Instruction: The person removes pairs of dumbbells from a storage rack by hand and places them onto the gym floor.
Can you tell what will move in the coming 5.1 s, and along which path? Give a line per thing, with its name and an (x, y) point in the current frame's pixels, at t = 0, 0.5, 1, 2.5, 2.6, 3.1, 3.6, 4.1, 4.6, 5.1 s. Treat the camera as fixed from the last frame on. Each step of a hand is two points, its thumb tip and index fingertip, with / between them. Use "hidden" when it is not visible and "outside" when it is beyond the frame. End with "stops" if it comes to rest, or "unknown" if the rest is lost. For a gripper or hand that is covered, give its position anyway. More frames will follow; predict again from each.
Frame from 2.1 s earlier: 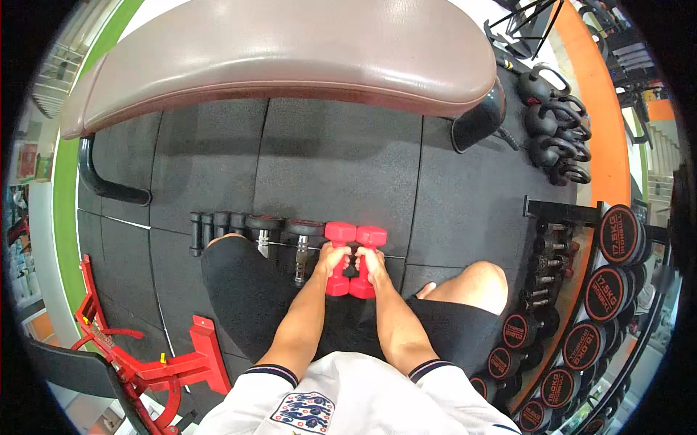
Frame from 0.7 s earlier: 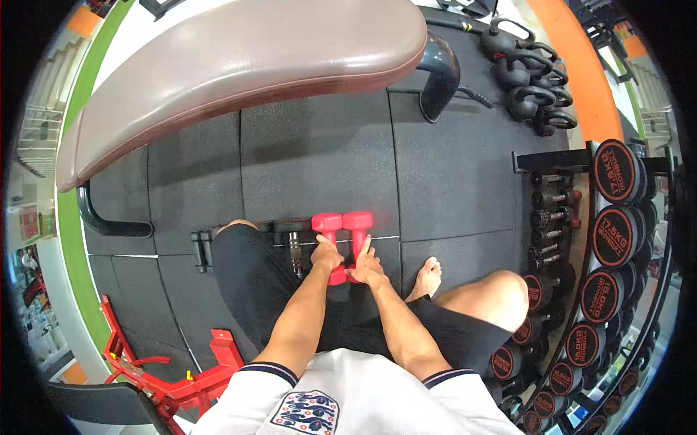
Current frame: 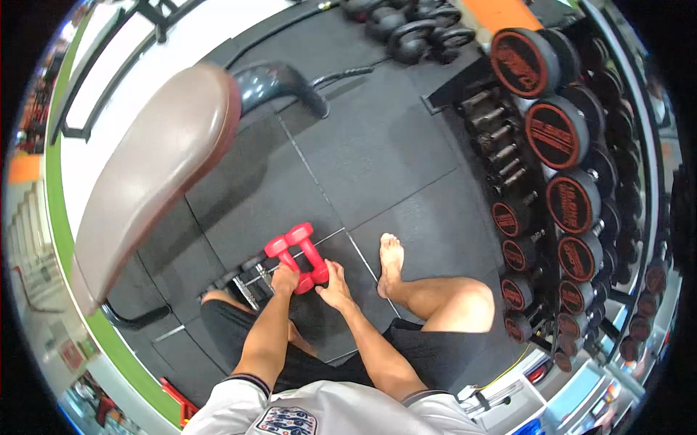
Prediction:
left hand: (301, 271)/(280, 264) (327, 324)/(320, 318) (539, 397)/(508, 365) unknown
right hand: (317, 287)/(328, 257) (402, 307)/(401, 308) (591, 381)/(581, 368) unknown

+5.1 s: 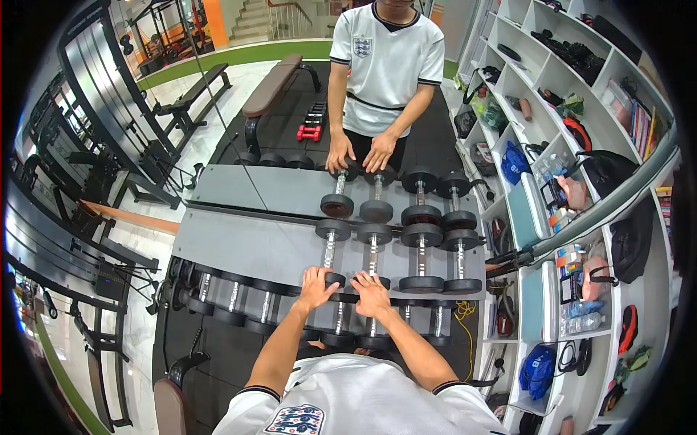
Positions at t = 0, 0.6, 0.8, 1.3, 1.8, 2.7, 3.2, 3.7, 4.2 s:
black dumbbell with chrome handle: (329, 253) (315, 250) (314, 251) (310, 251) (309, 250) (312, 257) (311, 257) (306, 267) (287, 297)
black dumbbell with chrome handle: (372, 258) (365, 255) (362, 254) (357, 254) (350, 252) (347, 252) stops
left hand: (338, 286)/(330, 270) (327, 286)/(325, 271) (321, 284)/(320, 270) (313, 281)/(312, 268) (311, 281)/(310, 268) (321, 249)/(319, 253) (321, 249)/(315, 250) (316, 258)/(308, 259) (297, 289)/(289, 292)
right hand: (361, 302)/(354, 280) (354, 277)/(358, 273) (345, 281)/(357, 266) (336, 276)/(360, 258) (325, 273)/(351, 248) stops

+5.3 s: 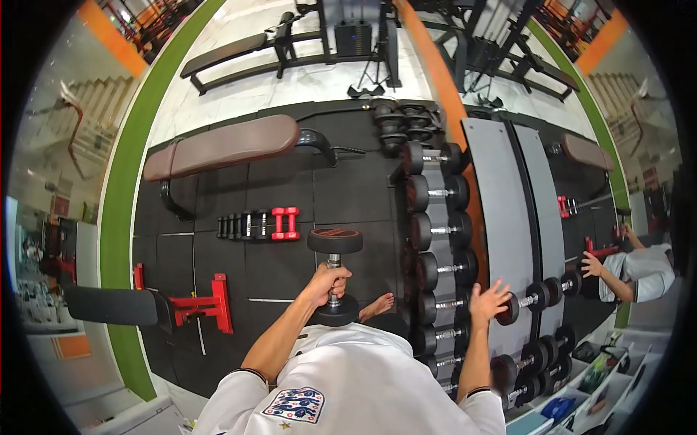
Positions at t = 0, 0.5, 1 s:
black dumbbell with chrome handle: (334, 275) (274, 250) (286, 207)
left hand: (351, 273)/(341, 275) (287, 248)/(279, 250) (298, 204)/(292, 205)
right hand: (479, 287)/(503, 279) (302, 245)/(313, 212) (305, 202)/(318, 176)

